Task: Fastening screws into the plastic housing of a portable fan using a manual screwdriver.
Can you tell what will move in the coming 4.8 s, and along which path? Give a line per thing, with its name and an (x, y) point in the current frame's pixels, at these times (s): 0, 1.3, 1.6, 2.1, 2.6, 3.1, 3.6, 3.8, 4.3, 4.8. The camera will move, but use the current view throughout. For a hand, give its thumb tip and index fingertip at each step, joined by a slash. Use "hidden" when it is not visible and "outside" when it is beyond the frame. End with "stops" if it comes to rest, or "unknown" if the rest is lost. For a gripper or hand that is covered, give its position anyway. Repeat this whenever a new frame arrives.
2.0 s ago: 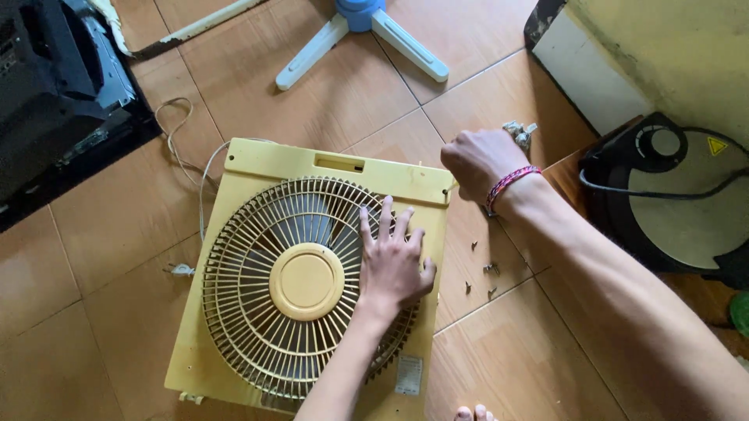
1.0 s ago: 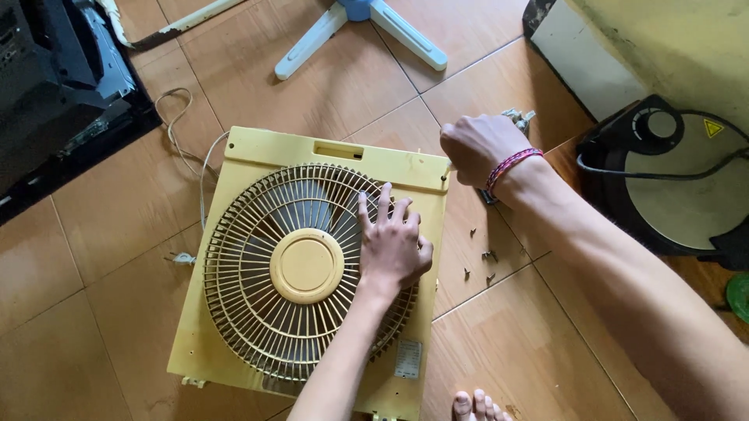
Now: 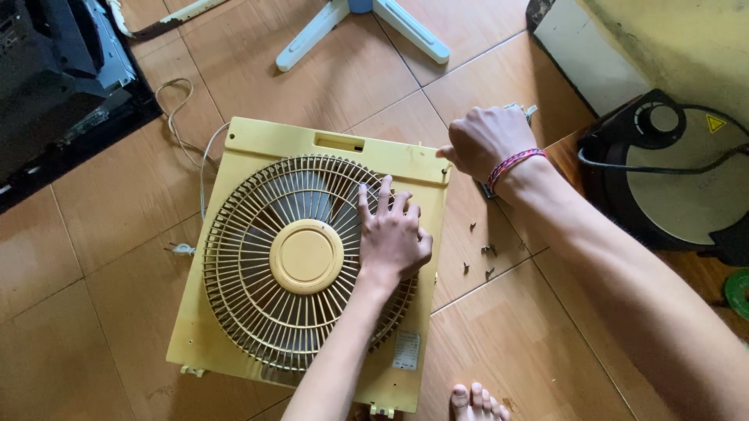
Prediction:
right hand: (452, 153)/(469, 145) (444, 149)/(465, 126) (432, 144)/(448, 116) (427, 138)/(445, 116) (444, 150)/(440, 122) (457, 148)/(452, 134) (462, 159)/(461, 140) (449, 157)/(454, 141) (445, 159)/(440, 141) (452, 151)/(451, 138)

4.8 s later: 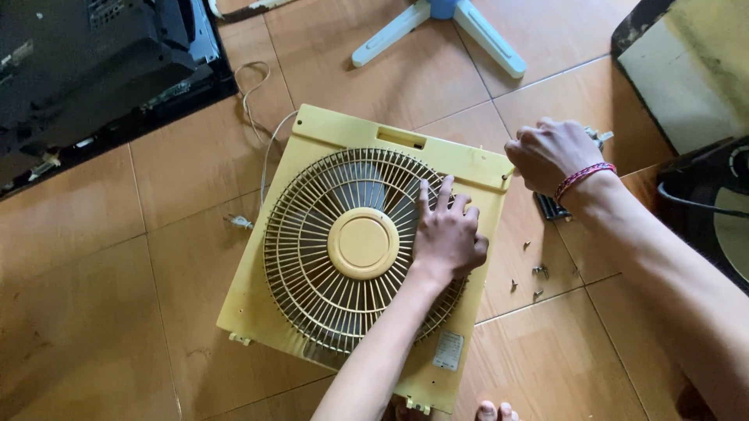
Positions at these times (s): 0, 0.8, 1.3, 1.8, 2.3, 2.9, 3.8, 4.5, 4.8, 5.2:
yellow box fan: (363, 243) (367, 244) (361, 248) (354, 255) (356, 258) (357, 259) (359, 256) (359, 255) (359, 257) (366, 260)
yellow-handled screwdriver: (510, 173) (512, 176) (510, 177) hidden hidden hidden hidden (516, 179) (572, 167) (584, 251)
left hand: (474, 237)/(471, 218) (478, 235)/(469, 223) (474, 241)/(472, 219) (468, 244)/(466, 230) (471, 246)/(469, 233) (472, 247)/(471, 234) (473, 245)/(471, 234) (474, 245)/(471, 235) (474, 245)/(474, 235) (482, 250)/(481, 242)
right hand: (529, 168)/(529, 154) (523, 173)/(543, 170) (522, 173)/(534, 167) (512, 175)/(517, 169) (510, 182)/(518, 165) (521, 175)/(523, 159) (514, 186)/(515, 167) (528, 180)/(535, 159) (582, 177)/(587, 191) (561, 272)/(571, 267)

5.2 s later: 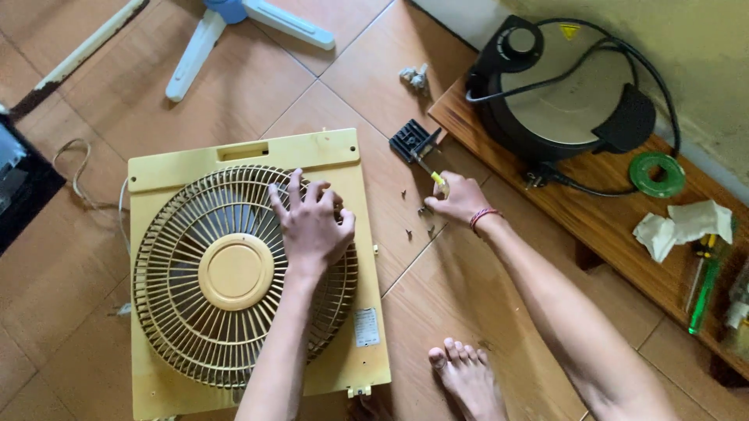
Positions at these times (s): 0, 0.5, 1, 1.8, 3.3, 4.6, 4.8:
yellow box fan: (235, 271) (240, 274) (240, 275) (240, 270) (221, 282) (225, 286) (226, 286)
yellow-handled screwdriver: (437, 178) (435, 198) (434, 181) (360, 144) (318, 124) (330, 125) (325, 128)
small metal screw: hidden hidden hidden (330, 113) (280, 104) (298, 139) (298, 141)
left hand: (341, 214)/(339, 208) (344, 218)/(343, 213) (347, 218)/(344, 212) (351, 263)/(354, 244) (321, 227)/(307, 203) (323, 231)/(309, 208) (324, 232)/(311, 209)
right hand: (427, 203)/(435, 196) (433, 218)/(434, 202) (425, 200)/(427, 192) (351, 160)/(346, 152) (313, 139)/(310, 131) (337, 129)/(329, 121) (334, 130)/(325, 126)

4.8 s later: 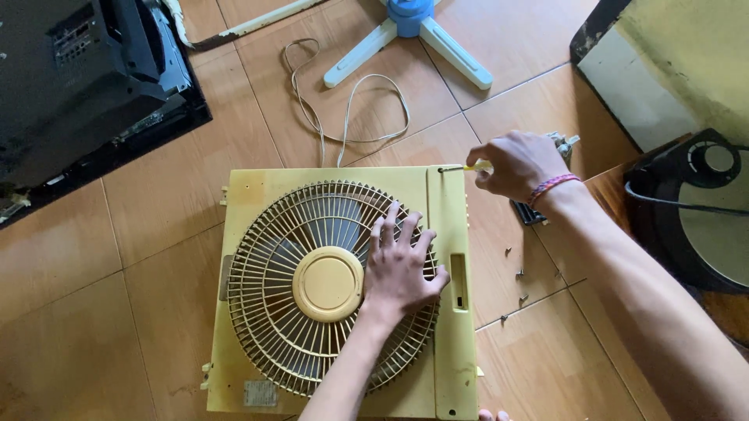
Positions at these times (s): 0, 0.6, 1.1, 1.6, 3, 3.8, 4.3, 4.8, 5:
yellow-handled screwdriver: (474, 167) (442, 169) (438, 175) hidden (438, 166) (438, 168) (438, 168) (442, 145) (441, 140)
left hand: (436, 268)/(430, 240) (436, 268)/(430, 237) (436, 268)/(429, 239) (435, 266)/(428, 235) (434, 266)/(428, 236) (435, 266)/(427, 236) (434, 265)/(427, 236) (427, 188)/(418, 165) (437, 200)/(420, 165)
right hand: (484, 173)/(473, 164) (456, 149)/(456, 161) (449, 157)/(454, 163) (445, 174)/(436, 145) (449, 150)/(452, 141) (450, 155)/(445, 136) (443, 154)/(448, 140) (465, 130)/(436, 119) (451, 138)/(440, 114)

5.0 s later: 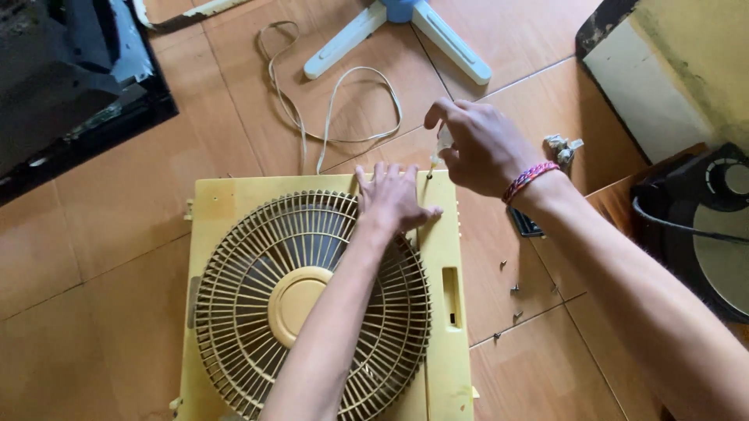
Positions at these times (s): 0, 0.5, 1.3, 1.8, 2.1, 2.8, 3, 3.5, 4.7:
yellow box fan: (307, 308) (309, 305) (300, 315) (301, 318) (303, 310) (305, 317) (303, 312) (295, 317) (287, 321)
yellow-handled screwdriver: (438, 152) (442, 136) (451, 144) (450, 156) (447, 156) (489, 153) (475, 184) (471, 197) (463, 175)
left hand: (431, 212)/(413, 171) (436, 211)/(423, 180) (415, 186)/(412, 188) (409, 175)/(400, 185) (420, 156)/(410, 165) (440, 215)/(438, 190) (454, 233)/(441, 195) (460, 192)/(438, 206) (419, 178)/(393, 188)
right hand: (450, 150)/(437, 122) (438, 148)/(433, 119) (447, 155)/(439, 128) (461, 158)/(446, 144) (461, 161)/(451, 141) (500, 177)/(512, 182) (489, 199)/(499, 205) (479, 211)/(483, 206) (427, 182)/(445, 205)

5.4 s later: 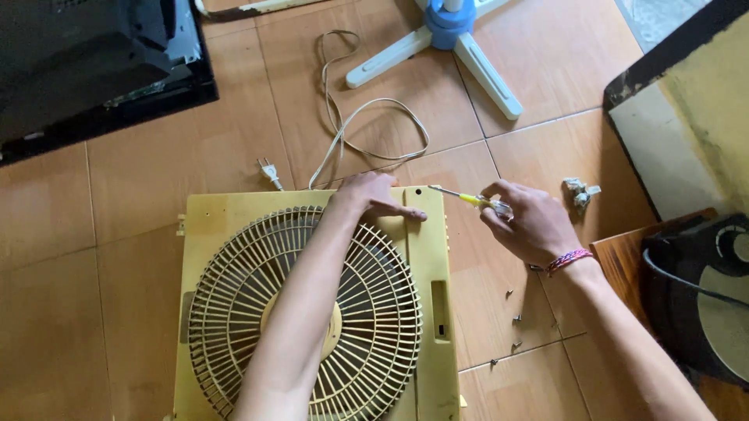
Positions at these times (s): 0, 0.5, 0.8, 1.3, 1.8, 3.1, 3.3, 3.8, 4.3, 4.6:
yellow-handled screwdriver: (470, 199) (443, 198) (422, 196) (421, 197) (423, 198) (414, 198) stops
left hand: (423, 215)/(394, 202) (418, 230)/(381, 215) stops
right hand: (488, 212)/(488, 198) (458, 202)/(454, 197) (445, 188)/(437, 189) (450, 192)/(440, 191) (447, 193)/(430, 167) (429, 192)/(431, 183) (419, 192)/(428, 168) (432, 200)/(424, 167) (423, 192)/(425, 166) (419, 187)/(438, 170)

